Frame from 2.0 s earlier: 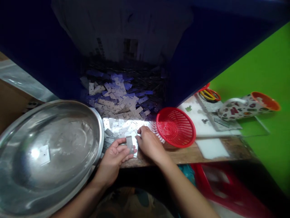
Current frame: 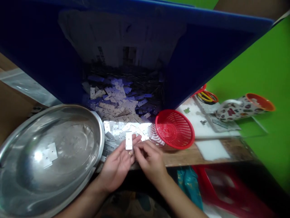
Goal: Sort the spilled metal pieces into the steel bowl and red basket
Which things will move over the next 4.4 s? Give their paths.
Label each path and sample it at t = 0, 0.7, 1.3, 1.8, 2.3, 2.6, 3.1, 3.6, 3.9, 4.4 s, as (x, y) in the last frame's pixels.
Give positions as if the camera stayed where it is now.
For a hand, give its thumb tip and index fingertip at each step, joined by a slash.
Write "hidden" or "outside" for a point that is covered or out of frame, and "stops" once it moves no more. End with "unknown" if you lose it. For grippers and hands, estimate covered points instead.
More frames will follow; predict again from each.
flat metal plate: (129, 140) (128, 144) (164, 127) (173, 133) stops
flat metal plate: hidden hidden hidden hidden (143, 152) (143, 152) (171, 131) stops
flat metal plate: hidden hidden hidden hidden hidden hidden hidden (142, 142) (140, 148) (138, 146)
left hand: (123, 139)/(136, 135) (120, 138)/(132, 132) (133, 151)/(134, 141) (140, 158)/(139, 153) (138, 150)/(136, 149) (138, 150)/(134, 149) (134, 149)/(132, 148) (137, 150)/(136, 148) (135, 146)/(134, 145) (134, 145)/(133, 142)
right hand: (137, 149)/(134, 151) (141, 152)/(139, 146) (168, 135)/(168, 136) (153, 152)/(152, 149) (153, 161)/(148, 158) (152, 158)/(149, 153) (175, 142)/(174, 136) (148, 145)/(148, 143) (150, 157)/(145, 153) (149, 152)/(146, 144)

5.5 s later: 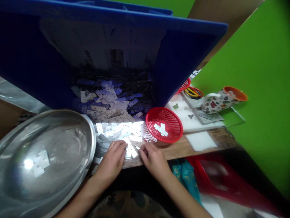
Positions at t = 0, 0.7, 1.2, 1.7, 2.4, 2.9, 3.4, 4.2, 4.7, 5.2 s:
flat metal plate: hidden (137, 150) (134, 149) (135, 151) (135, 151) (89, 144) (43, 168) stops
flat metal plate: hidden hidden hidden hidden hidden hidden (124, 142) (130, 146) (142, 137) (156, 123)
left hand: (125, 151)/(130, 146) (128, 151)/(139, 147) (129, 150)/(134, 142) (130, 147)/(130, 147) (130, 148)/(130, 147) (122, 152)/(123, 152) (119, 154)/(122, 151) (123, 149)/(124, 154) (120, 146)/(123, 152) (121, 152)/(121, 149)
right hand: (142, 150)/(142, 152) (176, 146)/(174, 144) (140, 152)/(139, 149) (145, 145)/(142, 145) (144, 152)/(140, 147) (113, 141)/(106, 133) (130, 142)/(129, 140) (135, 141)/(137, 148) (145, 136)/(147, 144) (131, 154)/(130, 143)

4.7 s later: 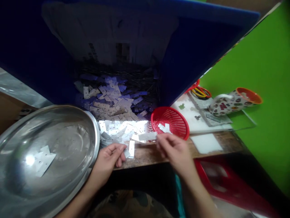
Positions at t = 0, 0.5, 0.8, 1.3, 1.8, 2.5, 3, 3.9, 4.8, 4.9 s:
flat metal plate: (147, 137) (162, 123) (162, 123) (162, 123) (162, 123) hidden hidden hidden hidden hidden
flat metal plate: (132, 148) (132, 148) (130, 148) (134, 152) (144, 140) (164, 125) hidden hidden hidden hidden
flat metal plate: hidden hidden hidden hidden hidden (136, 139) (134, 151) (164, 128) hidden hidden
left hand: (124, 146)/(126, 152) (124, 151)/(125, 148) (126, 153)/(126, 150) (130, 150)/(131, 158) (128, 149)/(131, 152) (133, 157)/(135, 160) (130, 149)/(131, 159) (129, 169)/(126, 180) (127, 153)/(128, 167) (127, 153)/(128, 167)
right hand: (152, 137)/(153, 145) (135, 154)/(133, 143) (134, 151)/(135, 145) (144, 152)/(141, 148) (153, 143)/(153, 139) (142, 141)/(141, 139) (147, 155)/(141, 150) (127, 155)/(130, 152) (146, 157)/(142, 150) (145, 157)/(141, 152)

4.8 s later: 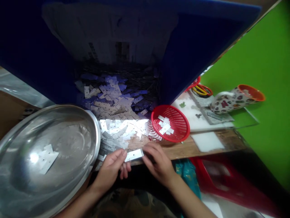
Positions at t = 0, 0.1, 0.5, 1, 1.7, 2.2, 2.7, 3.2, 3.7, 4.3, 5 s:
flat metal plate: (134, 155) (134, 156) (164, 125) (164, 124) hidden hidden hidden hidden hidden hidden hidden
bunch of metal plates: (113, 143) (113, 143) (113, 143) (110, 146) (106, 148) (105, 149) (130, 141) (129, 146) (128, 148) (130, 146) (129, 145)
flat metal plate: hidden hidden hidden hidden hidden hidden hidden hidden (127, 135) (134, 133) (167, 123)
left hand: (128, 151)/(129, 165) (128, 151)/(129, 164) (135, 168)/(132, 179) (127, 179)/(122, 185) (102, 167)/(102, 157) (107, 165)/(107, 156) (122, 155)/(123, 151) (130, 135)/(134, 131) (128, 140)/(129, 132) stops
right hand: (146, 155)/(143, 148) (145, 155)/(141, 150) (168, 133)/(168, 129) (112, 155)/(121, 142) (112, 154)/(107, 144) (105, 154)/(105, 147) (132, 141)/(134, 141) (133, 139)/(133, 132) (135, 142)/(131, 139) (142, 135)/(141, 140) (146, 143)/(145, 137)

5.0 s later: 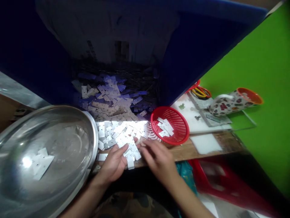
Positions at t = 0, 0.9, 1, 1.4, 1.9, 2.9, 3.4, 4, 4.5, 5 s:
bunch of metal plates: (129, 148) (125, 146) (125, 145) (124, 144) (124, 145) hidden (126, 147) (126, 147) (128, 148) (129, 147)
flat metal plate: hidden (81, 157) (50, 157) stops
flat metal plate: hidden hidden hidden hidden (122, 150) (67, 158) stops
flat metal plate: hidden hidden hidden hidden hidden hidden hidden (130, 138) (135, 133) (162, 127)
right hand: (146, 146)/(144, 140) (90, 160)/(94, 162) (116, 149)/(117, 149) (126, 150)/(128, 146) (133, 154)/(129, 155) (108, 159)/(107, 161) (132, 148)/(130, 145) (132, 143)/(130, 139) (140, 135)/(138, 132) (162, 137)/(160, 132)

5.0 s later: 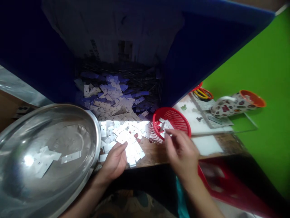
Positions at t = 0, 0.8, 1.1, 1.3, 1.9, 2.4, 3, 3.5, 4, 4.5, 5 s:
flat metal plate: hidden (137, 148) (136, 153) (136, 154) (141, 147) (139, 141) (163, 125) (163, 127) hidden hidden hidden
flat metal plate: hidden hidden hidden hidden hidden hidden hidden hidden (124, 140) (130, 154) (158, 133)
left hand: (128, 141)/(128, 131) (128, 141)/(129, 131) (128, 141)/(129, 131) (128, 141)/(130, 131) (127, 141)/(129, 131) (128, 141)/(130, 131) (130, 142)/(130, 131) (123, 136)/(130, 131) (119, 134)/(129, 129) stops
right hand: (165, 138)/(163, 132) (144, 151)/(145, 154) (150, 163)/(142, 157) (150, 163)/(142, 156) (154, 157)/(148, 152) (146, 143)/(146, 148) (164, 132)/(163, 128) (132, 146)/(131, 142) (129, 143)/(129, 142) (147, 163)/(136, 159) (167, 142)/(165, 139)

